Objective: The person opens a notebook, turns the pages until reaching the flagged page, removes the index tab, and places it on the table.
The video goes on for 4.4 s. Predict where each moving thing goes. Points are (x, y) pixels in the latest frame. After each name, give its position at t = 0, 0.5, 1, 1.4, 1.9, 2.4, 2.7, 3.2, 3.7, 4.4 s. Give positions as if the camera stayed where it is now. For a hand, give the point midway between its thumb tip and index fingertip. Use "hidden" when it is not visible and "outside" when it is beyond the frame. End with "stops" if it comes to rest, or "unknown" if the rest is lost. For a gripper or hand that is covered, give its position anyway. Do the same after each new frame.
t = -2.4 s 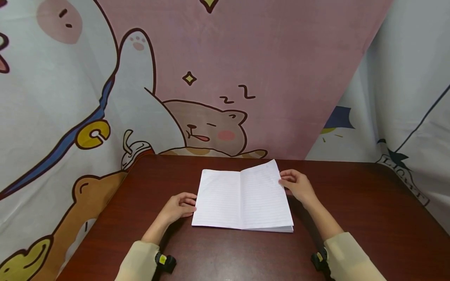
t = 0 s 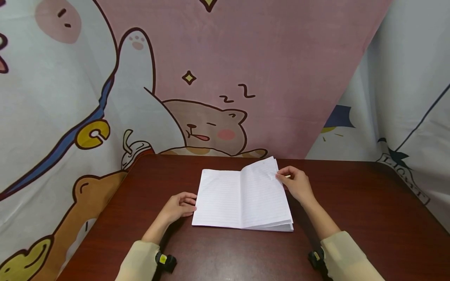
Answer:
right hand: (283, 175) (283, 174) (280, 171) (278, 171) (272, 173) (264, 180) (261, 184) (257, 188) (255, 191) (253, 190)

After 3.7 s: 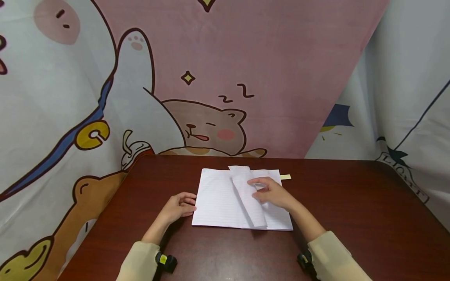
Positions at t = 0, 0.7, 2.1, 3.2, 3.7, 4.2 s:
right hand: (255, 191) (253, 190) (245, 192) (241, 196) stops

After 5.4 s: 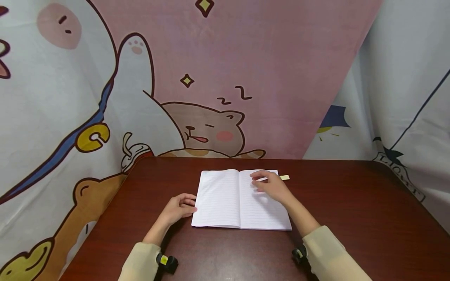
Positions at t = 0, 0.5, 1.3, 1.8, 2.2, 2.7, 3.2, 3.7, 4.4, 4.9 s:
right hand: (257, 180) (269, 173) (284, 170) (284, 175) stops

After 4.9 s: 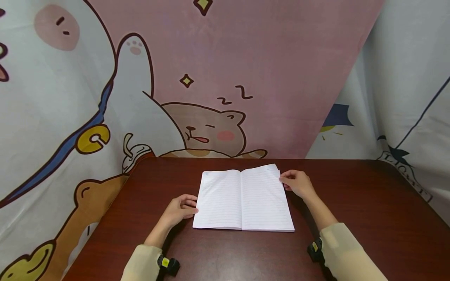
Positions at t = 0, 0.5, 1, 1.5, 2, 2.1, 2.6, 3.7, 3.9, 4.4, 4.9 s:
right hand: (286, 179) (285, 177) (284, 175) (282, 175) (281, 174) (281, 174) (280, 175) (265, 184) (262, 185) (259, 186) (257, 190)

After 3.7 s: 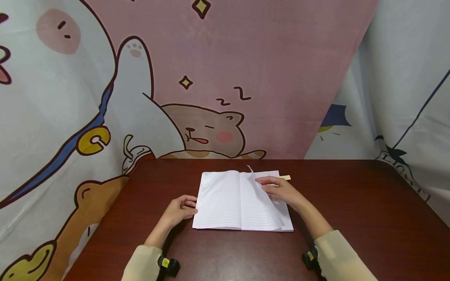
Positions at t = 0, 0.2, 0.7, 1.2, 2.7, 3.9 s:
right hand: (263, 185) (261, 185) (258, 186) (256, 190) (250, 192) (243, 193)

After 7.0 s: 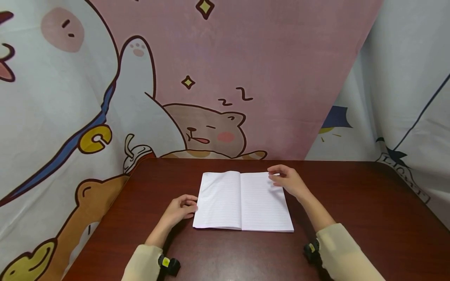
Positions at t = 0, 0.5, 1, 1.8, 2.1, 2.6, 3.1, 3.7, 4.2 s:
right hand: (274, 174) (280, 172) (283, 174) (285, 178) stops

